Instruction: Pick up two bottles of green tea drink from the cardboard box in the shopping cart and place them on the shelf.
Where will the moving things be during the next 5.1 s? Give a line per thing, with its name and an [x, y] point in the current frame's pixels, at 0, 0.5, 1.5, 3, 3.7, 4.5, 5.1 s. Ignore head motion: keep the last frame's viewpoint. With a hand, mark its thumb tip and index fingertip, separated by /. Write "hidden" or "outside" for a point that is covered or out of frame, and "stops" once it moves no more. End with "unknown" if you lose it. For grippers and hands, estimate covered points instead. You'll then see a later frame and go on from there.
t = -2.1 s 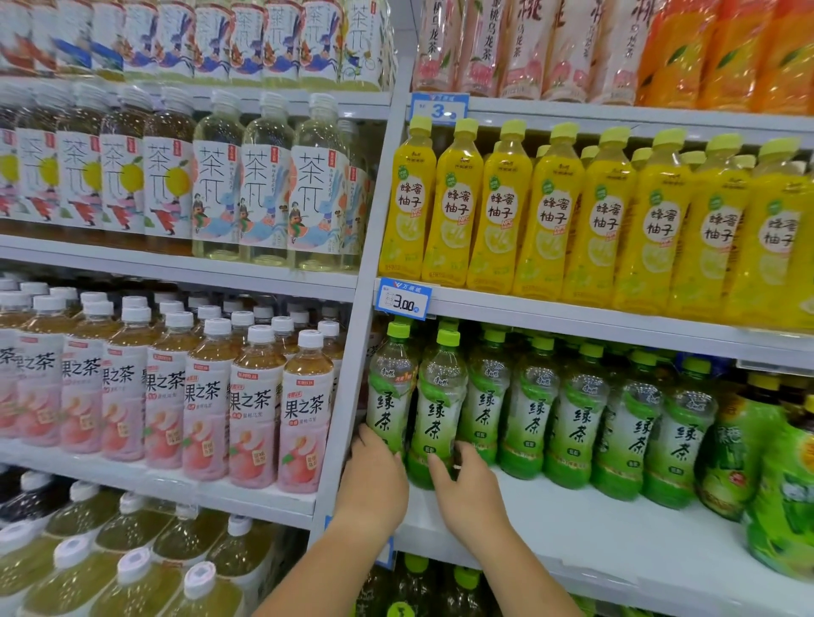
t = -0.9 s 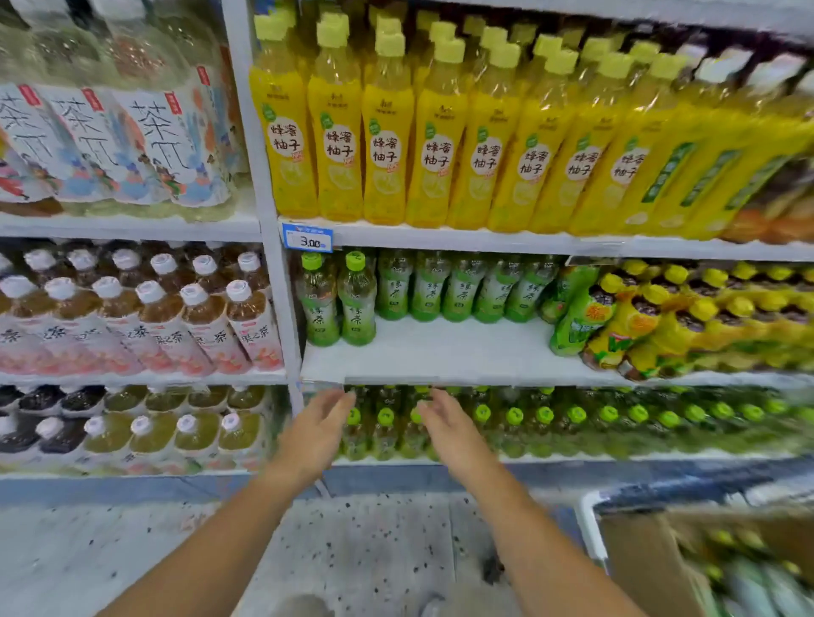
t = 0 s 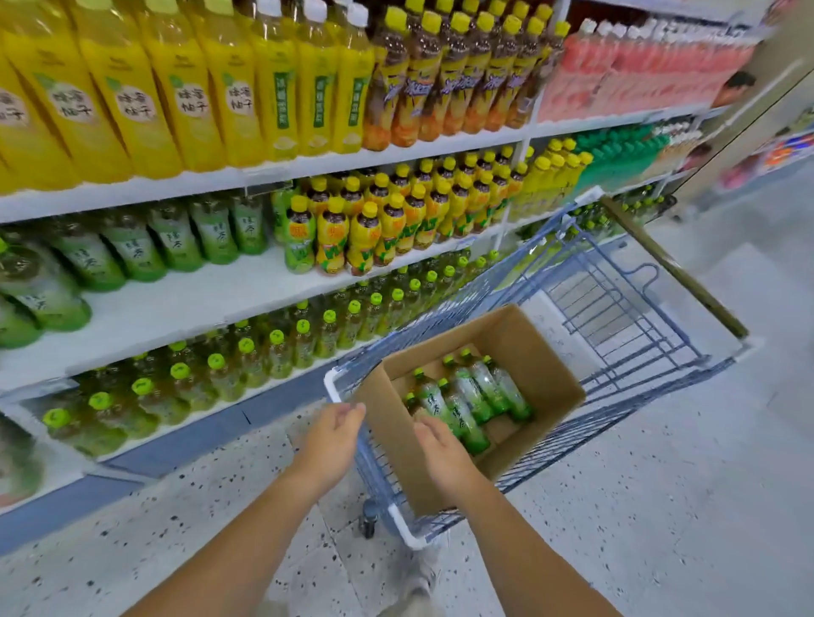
green tea bottle: [420, 417] [420, 417] [422, 433] [435, 415] [139, 437] [74, 312] [89, 289]
green tea bottle: [463, 417] [463, 417] [460, 417] [484, 386] [233, 393] [161, 301] [156, 274]
left hand: [367, 398]/[361, 401] [477, 385]/[461, 395] [443, 444]/[404, 438] [460, 437]/[442, 417] [184, 448]/[160, 418] [124, 320]/[84, 310] [124, 305]/[90, 283]
right hand: [422, 419]/[424, 412] [516, 397]/[510, 395] [463, 435]/[470, 437] [473, 414]/[473, 404] [220, 425]/[225, 405] [160, 327]/[160, 313] [156, 311]/[154, 281]

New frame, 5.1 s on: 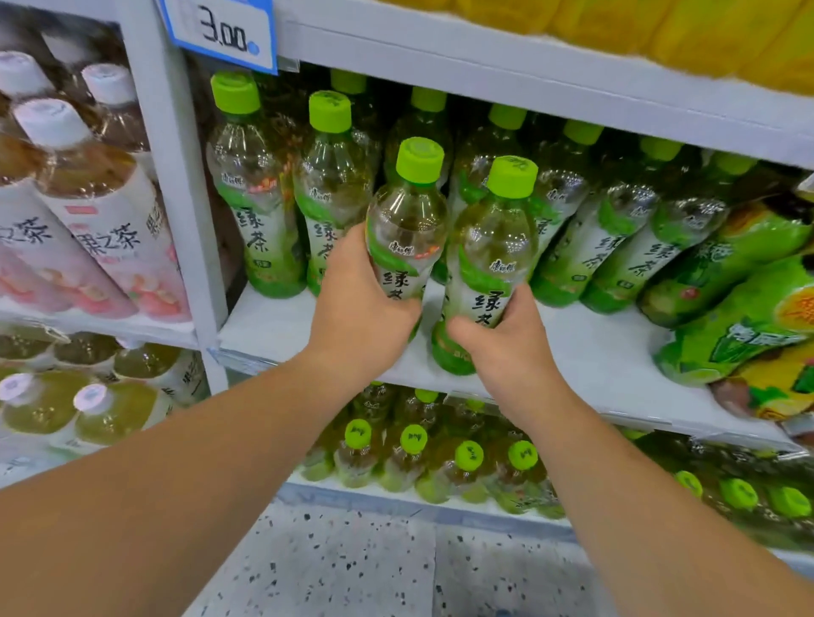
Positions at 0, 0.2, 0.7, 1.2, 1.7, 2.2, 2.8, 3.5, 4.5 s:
green tea bottle: [402, 248] [405, 242] [406, 236] [405, 221] [407, 221] [407, 228] stops
green tea bottle: [485, 271] [492, 274] [484, 256] [482, 233] [483, 233] [477, 241] stops
left hand: [420, 298]/[405, 239] [424, 296]/[407, 247] [399, 309]/[376, 312] [401, 294]/[376, 287] [404, 288]/[367, 273] [396, 286]/[376, 275] [432, 454]/[423, 461] unknown
right hand: [449, 330]/[471, 281] [449, 329]/[472, 287] [442, 330]/[468, 304] [441, 307]/[467, 280] [445, 310]/[467, 276] [459, 304]/[476, 296] [571, 540]/[567, 496] unknown

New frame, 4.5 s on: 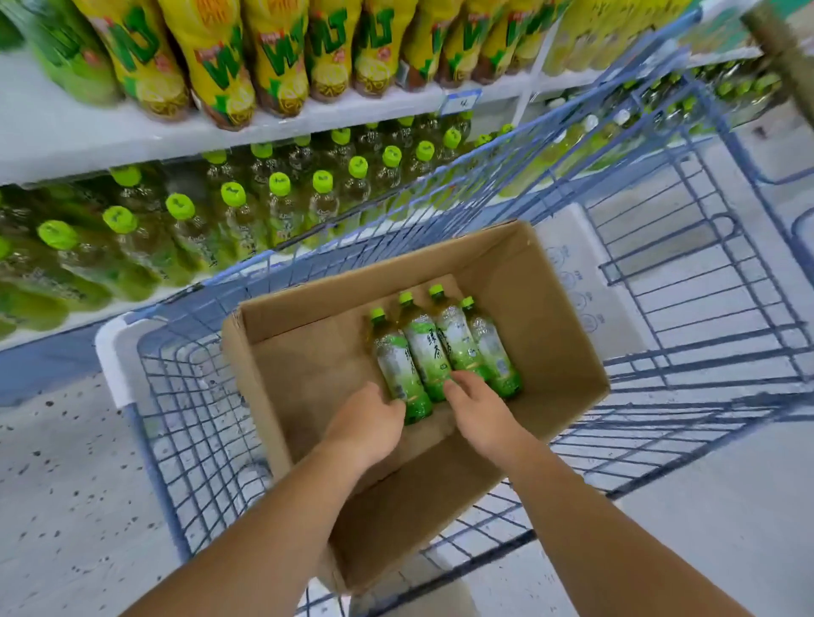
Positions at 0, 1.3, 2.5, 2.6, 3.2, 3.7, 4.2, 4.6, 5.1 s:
green tea bottle: [398, 366] [389, 374] outside hidden hidden outside outside outside outside
green tea bottle: [426, 347] [421, 362] outside outside outside outside outside outside outside
left hand: [395, 392]/[384, 391] [407, 385]/[399, 385] outside outside outside outside outside outside outside
right hand: [446, 375]/[451, 368] [418, 378]/[434, 360] outside/[171, 600] outside outside outside outside outside outside

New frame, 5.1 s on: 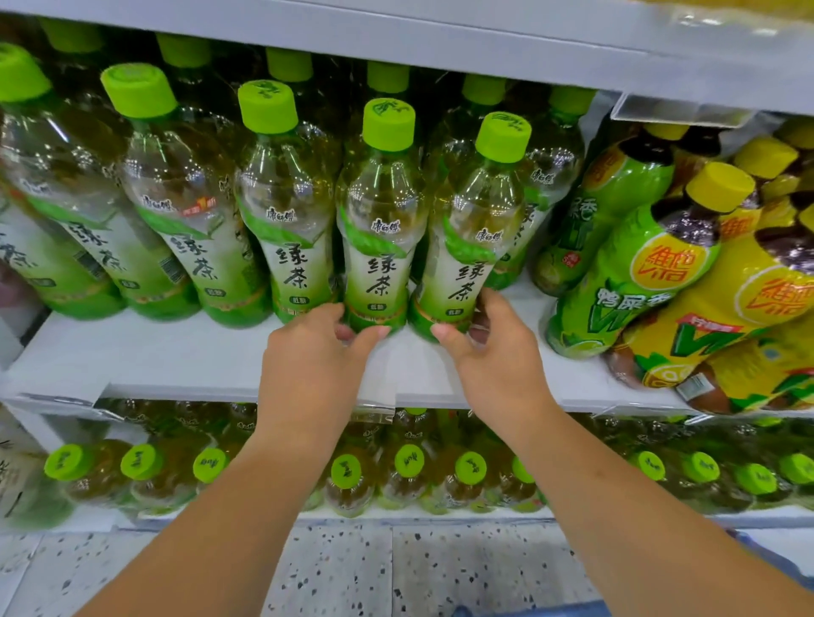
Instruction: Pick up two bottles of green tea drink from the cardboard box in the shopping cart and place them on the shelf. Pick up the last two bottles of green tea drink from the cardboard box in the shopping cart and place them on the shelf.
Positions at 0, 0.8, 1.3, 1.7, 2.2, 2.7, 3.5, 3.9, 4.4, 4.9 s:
left hand: [383, 317]/[356, 317] [379, 316]/[346, 284] [327, 332]/[308, 317] [126, 570]/[170, 462] unknown
right hand: [435, 324]/[454, 283] [433, 325]/[453, 288] [435, 344]/[458, 335] outside/[504, 525] unknown

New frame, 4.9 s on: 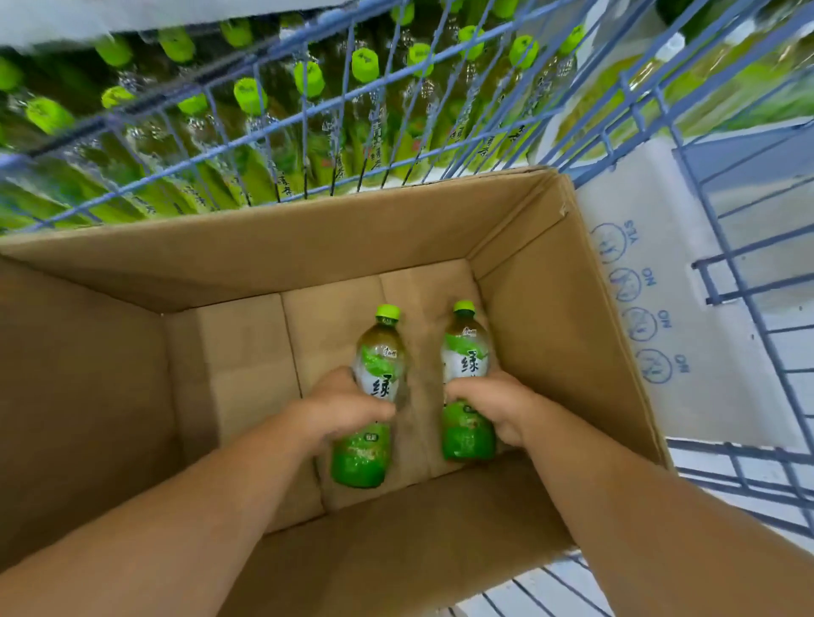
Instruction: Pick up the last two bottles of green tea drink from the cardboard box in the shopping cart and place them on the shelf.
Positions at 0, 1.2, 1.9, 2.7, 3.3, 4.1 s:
green tea bottle: [371, 397] hidden hidden hidden outside outside
green tea bottle: [467, 382] hidden hidden hidden outside outside

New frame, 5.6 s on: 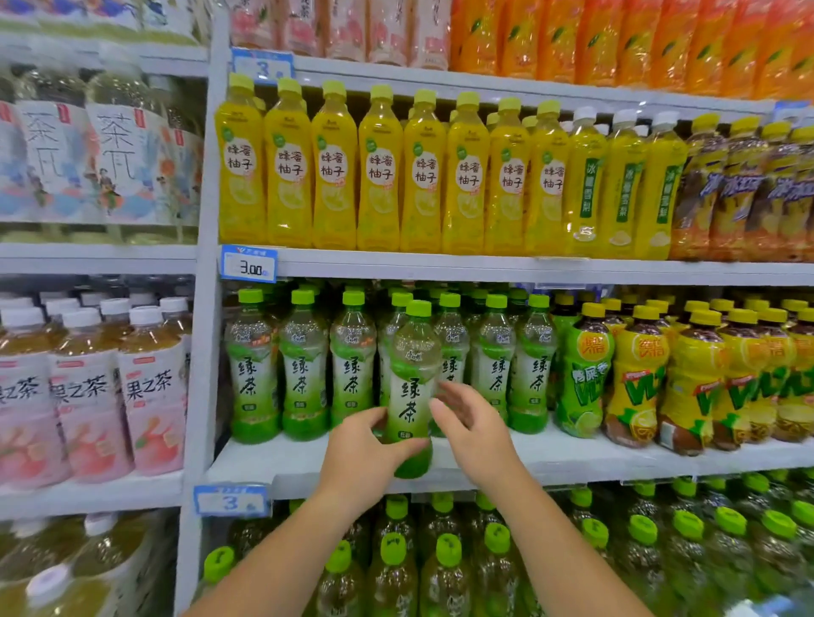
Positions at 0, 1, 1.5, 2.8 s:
green tea bottle: [411, 388] [237, 384] stops
left hand: [426, 438]/[405, 410] [234, 438]/[219, 426] [236, 443]/[214, 414] [245, 439]/[218, 410]
right hand: [427, 404]/[434, 380] [221, 426]/[250, 399] [228, 428]/[243, 411] [340, 400]/[356, 417]

